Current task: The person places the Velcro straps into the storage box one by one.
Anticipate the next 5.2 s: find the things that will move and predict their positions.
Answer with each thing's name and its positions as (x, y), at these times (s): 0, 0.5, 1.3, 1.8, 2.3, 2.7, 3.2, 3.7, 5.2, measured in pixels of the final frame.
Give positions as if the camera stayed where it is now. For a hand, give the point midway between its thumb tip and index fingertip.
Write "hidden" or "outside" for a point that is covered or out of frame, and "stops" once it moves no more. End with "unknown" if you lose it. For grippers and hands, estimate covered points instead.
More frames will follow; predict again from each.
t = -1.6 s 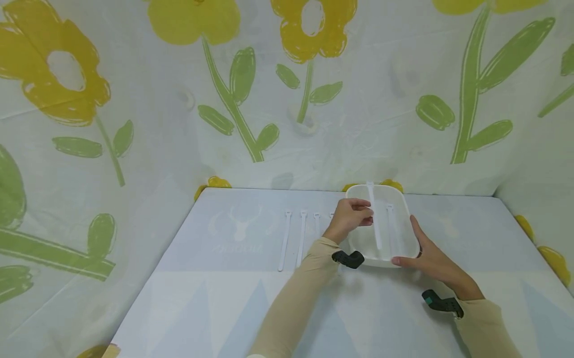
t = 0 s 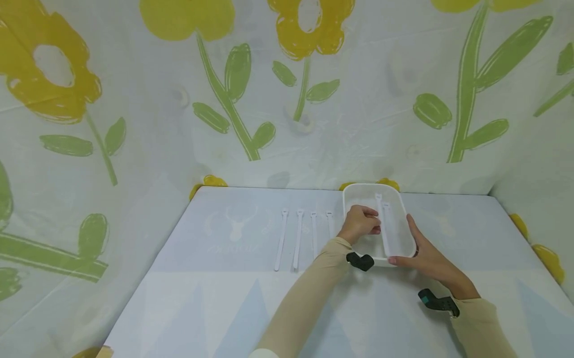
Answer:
left hand: (380, 220) (379, 222) (379, 224) (379, 223) (379, 222) (379, 219) (368, 209) (332, 199) (275, 207)

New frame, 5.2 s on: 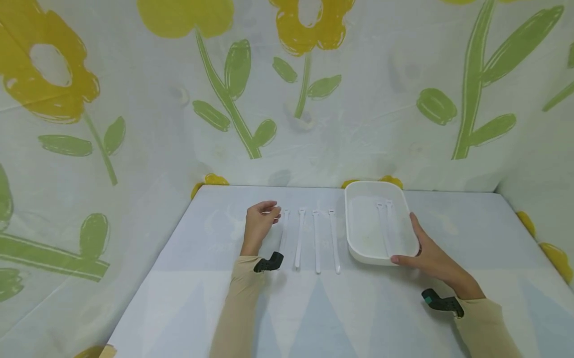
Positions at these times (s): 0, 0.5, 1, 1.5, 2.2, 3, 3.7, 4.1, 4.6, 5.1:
left hand: (277, 206) (275, 213) (277, 220) (280, 229) (282, 236) (280, 236) (278, 229) (279, 227) (281, 223) (283, 220)

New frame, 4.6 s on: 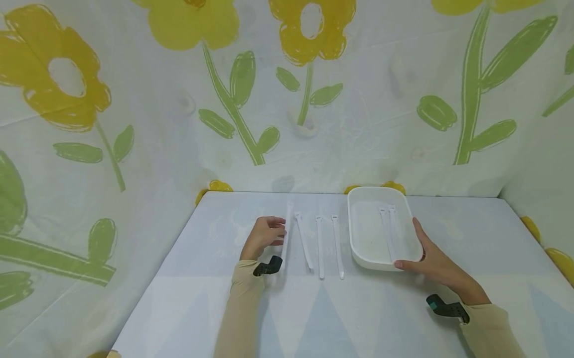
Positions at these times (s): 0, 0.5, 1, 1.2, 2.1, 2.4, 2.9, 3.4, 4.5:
white Velcro strap: (287, 236) (289, 235) (295, 234) (297, 233) (309, 223) (314, 219) (324, 214) (336, 215) (355, 212)
left hand: (284, 228) (286, 225) (291, 224) (293, 223) (305, 212) (311, 209) (321, 205) (332, 205) (352, 204)

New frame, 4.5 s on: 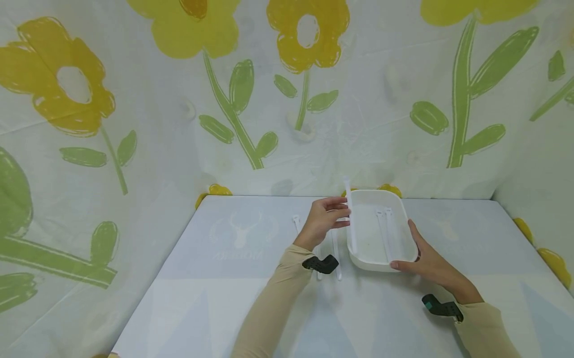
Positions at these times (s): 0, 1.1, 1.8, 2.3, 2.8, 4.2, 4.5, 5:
white Velcro strap: (351, 214) (366, 219) (372, 223) (377, 226) (380, 228) (379, 232) (378, 234) (376, 235)
left hand: (348, 206) (364, 210) (369, 215) (375, 219) stops

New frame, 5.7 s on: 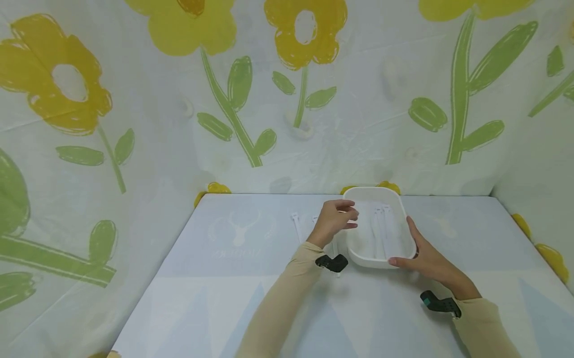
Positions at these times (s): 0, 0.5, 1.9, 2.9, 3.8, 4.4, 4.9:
white Velcro strap: (299, 234) (299, 234) (299, 234) (299, 234) (304, 225) (272, 205) (297, 213)
left hand: (357, 210) (337, 208) (288, 209) (291, 221) (298, 234) (290, 228) (291, 235)

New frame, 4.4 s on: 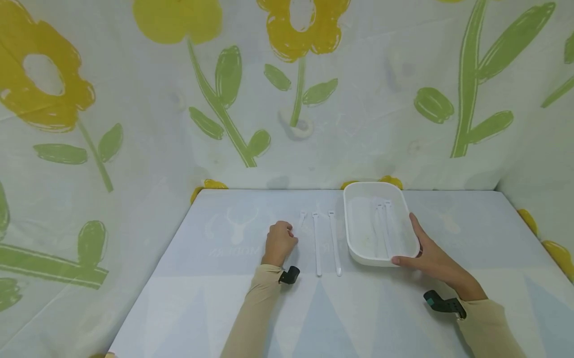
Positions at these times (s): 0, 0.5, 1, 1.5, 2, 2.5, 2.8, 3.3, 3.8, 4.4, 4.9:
white Velcro strap: (297, 236) (334, 250) (334, 253) (332, 252) (337, 251) (340, 242) (347, 239) (359, 234) (382, 227) (402, 218) (410, 212)
left hand: (292, 235) (294, 244) (295, 247) (294, 243) (297, 238) (300, 233) (303, 231) (306, 225) (315, 218) (327, 209) (339, 204)

